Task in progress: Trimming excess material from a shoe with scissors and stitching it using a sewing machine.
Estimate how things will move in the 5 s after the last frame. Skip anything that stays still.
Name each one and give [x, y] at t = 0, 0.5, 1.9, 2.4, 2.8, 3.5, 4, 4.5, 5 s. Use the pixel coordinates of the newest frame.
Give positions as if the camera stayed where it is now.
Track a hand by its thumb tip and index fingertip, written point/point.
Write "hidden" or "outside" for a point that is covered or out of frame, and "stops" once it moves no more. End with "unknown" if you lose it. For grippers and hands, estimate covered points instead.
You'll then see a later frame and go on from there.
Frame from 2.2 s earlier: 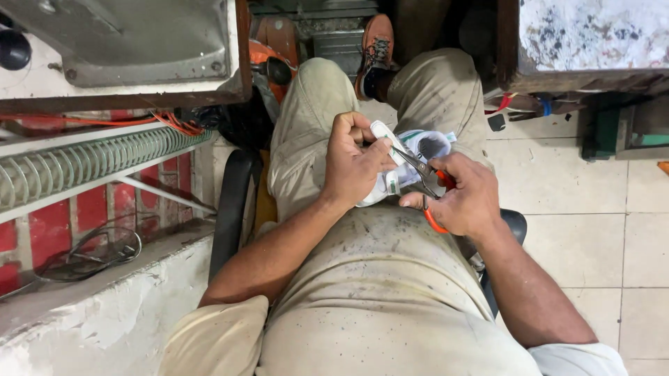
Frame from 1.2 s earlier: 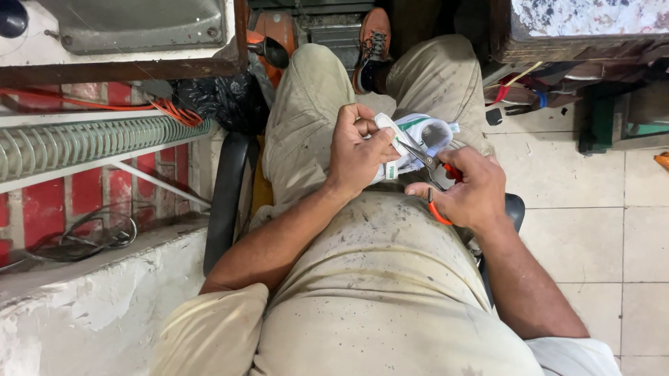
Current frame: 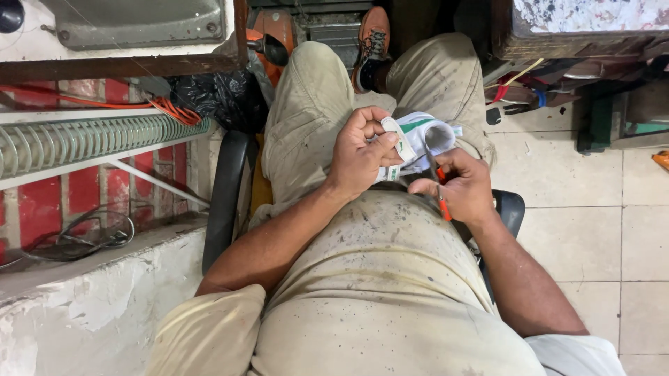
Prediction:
white and green sneaker: [411, 144] [410, 144] [392, 128] [393, 131] [393, 132] [393, 135] [390, 137] [392, 137] [411, 149]
orange-handled scissors: [436, 172] [430, 175] [442, 196] [442, 193] [444, 193] [440, 189] [438, 184] [448, 177] [486, 150]
left hand: [393, 134]/[386, 116] [397, 144]/[390, 123] [406, 162]/[402, 145] [409, 165]/[406, 146] [408, 167]/[406, 147] [408, 169]/[401, 147] [407, 172]/[404, 147] [399, 169]/[417, 142] [426, 152]/[423, 157]
right hand: [413, 184]/[436, 167] [413, 199]/[430, 168] [421, 215]/[451, 187] [419, 213]/[448, 185] [420, 216]/[448, 184] [418, 207]/[447, 183] [417, 200]/[448, 176] [416, 185]/[435, 168] [454, 163]/[469, 146]

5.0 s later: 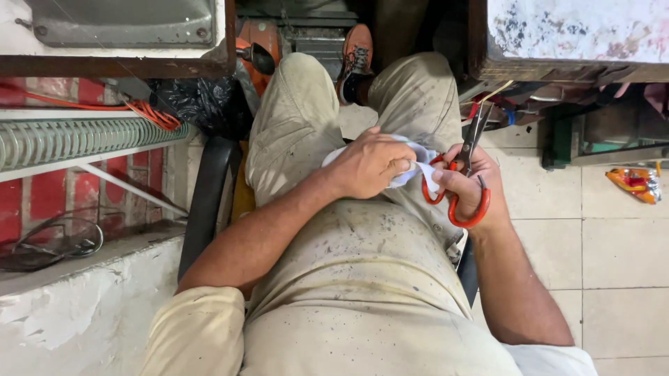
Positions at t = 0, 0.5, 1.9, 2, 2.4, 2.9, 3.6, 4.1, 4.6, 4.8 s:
white and green sneaker: [395, 159] [398, 153] [406, 144] [406, 144] [406, 144] [402, 143] [392, 165] [402, 174] stops
orange-handled scissors: [464, 162] [464, 171] [439, 219] [443, 219] [442, 216] [458, 180] [461, 185] [459, 178] [460, 175] [462, 180]
left hand: [410, 162]/[407, 167] [420, 152]/[429, 134] [417, 176]/[408, 160] [417, 175]/[408, 159] [417, 174]/[409, 158] [417, 160]/[407, 142] [425, 130]/[426, 139] [441, 137]/[439, 147] [446, 141]/[441, 152] [446, 141]/[440, 153]
right hand: [435, 174]/[449, 158] [430, 181]/[447, 165] [414, 211]/[438, 207] [418, 212]/[442, 206] [416, 207]/[439, 198] [428, 176]/[446, 164] [440, 183]/[434, 171] [439, 180]/[430, 176] [444, 175]/[437, 175] [446, 177]/[439, 175]

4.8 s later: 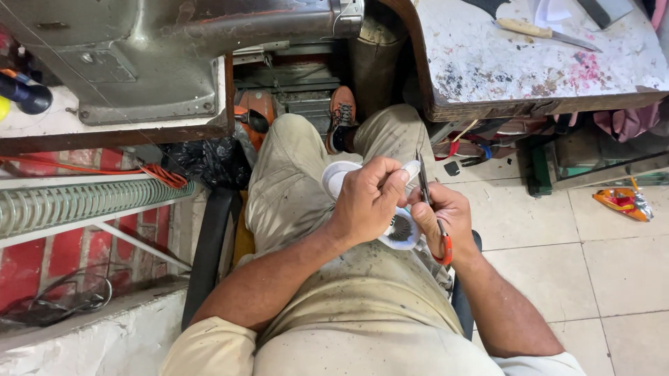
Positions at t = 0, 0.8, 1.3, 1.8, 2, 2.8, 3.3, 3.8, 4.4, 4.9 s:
white and green sneaker: [372, 205] [368, 205] [363, 206] [361, 207] [361, 208] [363, 212] [364, 205] [362, 199] [359, 194] [330, 172]
orange-handled scissors: [429, 204] [439, 211] [444, 216] [445, 222] [441, 221] [457, 200] [478, 114] [475, 61] [470, 79] [470, 79]
left hand: [404, 171]/[402, 181] [400, 178]/[398, 187] [403, 187]/[399, 193] [402, 191]/[395, 198] [402, 192]/[397, 199] [391, 179]/[393, 185] [359, 157]/[359, 161] [349, 163]/[355, 156] [338, 169]/[326, 143] [316, 180]/[309, 160]
right hand: [413, 201]/[411, 202] [417, 224]/[421, 214] [422, 235]/[429, 221] [430, 250]/[431, 226] [428, 249]/[428, 225] [429, 215]/[440, 201] [465, 124]/[483, 99] [469, 66]/[480, 59] [353, 171]/[360, 172] [347, 166]/[353, 170]

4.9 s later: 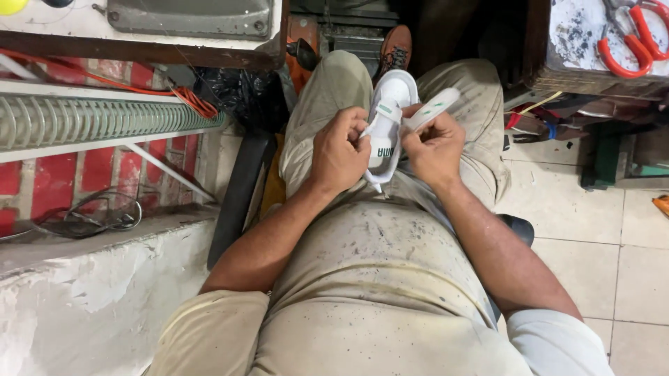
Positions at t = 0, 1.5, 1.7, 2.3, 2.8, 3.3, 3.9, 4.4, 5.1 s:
white and green sneaker: [386, 131] [391, 145] [394, 145] [403, 151] [412, 155] [402, 170] [389, 170] [399, 165] [413, 174]
left hand: [366, 137]/[364, 113] [379, 152]/[380, 127] [382, 150]/[389, 131] [393, 120]/[393, 100] [404, 165]/[404, 123] [395, 144]/[403, 138] [395, 141]/[400, 138] [390, 137]/[399, 125] [401, 162]/[400, 141]
right hand: [406, 127]/[413, 132] [394, 140]/[398, 148] [393, 141]/[392, 143] [405, 157]/[415, 112] [420, 131]/[421, 131] [421, 124]/[424, 124] [401, 163]/[398, 157] [405, 174]/[399, 157] [409, 185]/[430, 154]

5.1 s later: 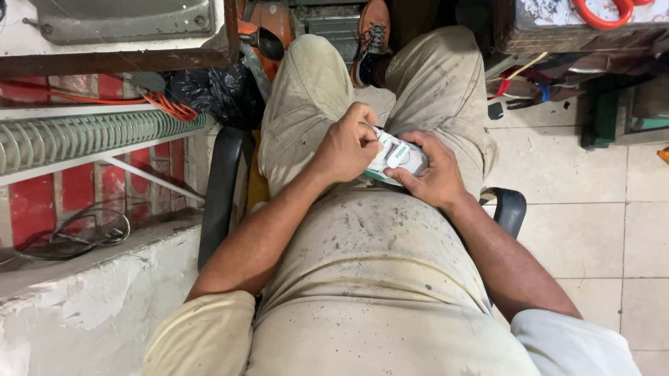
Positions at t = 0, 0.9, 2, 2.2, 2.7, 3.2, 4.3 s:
white and green sneaker: [391, 159] [383, 157] [387, 153] [384, 153] [380, 149] [374, 148] [398, 156]
orange-handled scissors: [608, 6] [608, 6] [608, 6] [608, 6] [608, 6] [608, 6] outside
left hand: [378, 148]/[374, 126] [362, 155]/[392, 128] [373, 134]/[376, 108] [370, 128]/[377, 108] [372, 120]/[379, 100] [359, 124]/[359, 97] [387, 115]/[389, 111]
right hand: [387, 171]/[406, 136] [388, 171]/[393, 161] [396, 156]/[407, 147] [395, 156]/[408, 142] [395, 150]/[408, 136] [393, 142]/[399, 136] [611, 7]/[622, 15]

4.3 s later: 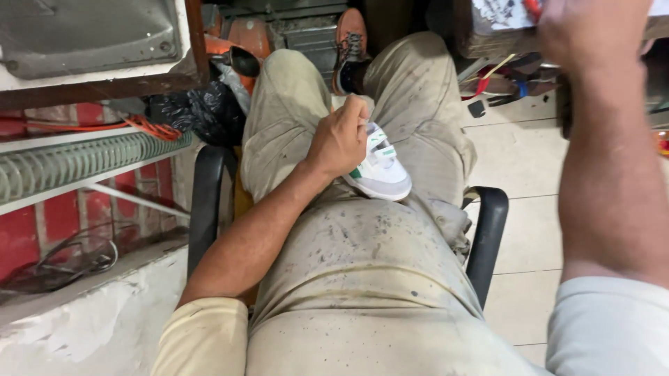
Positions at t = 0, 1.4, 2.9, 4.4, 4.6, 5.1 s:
orange-handled scissors: [533, 6] [405, 154] [401, 149] [404, 150] [404, 148] [399, 151]
left hand: [360, 125]/[361, 122] [359, 150]/[355, 121] stops
right hand: [564, 8]/[574, 15] [413, 175]/[414, 148] [412, 167]/[407, 142] [406, 163]/[408, 141] [405, 164]/[408, 141] [401, 162]/[403, 143]

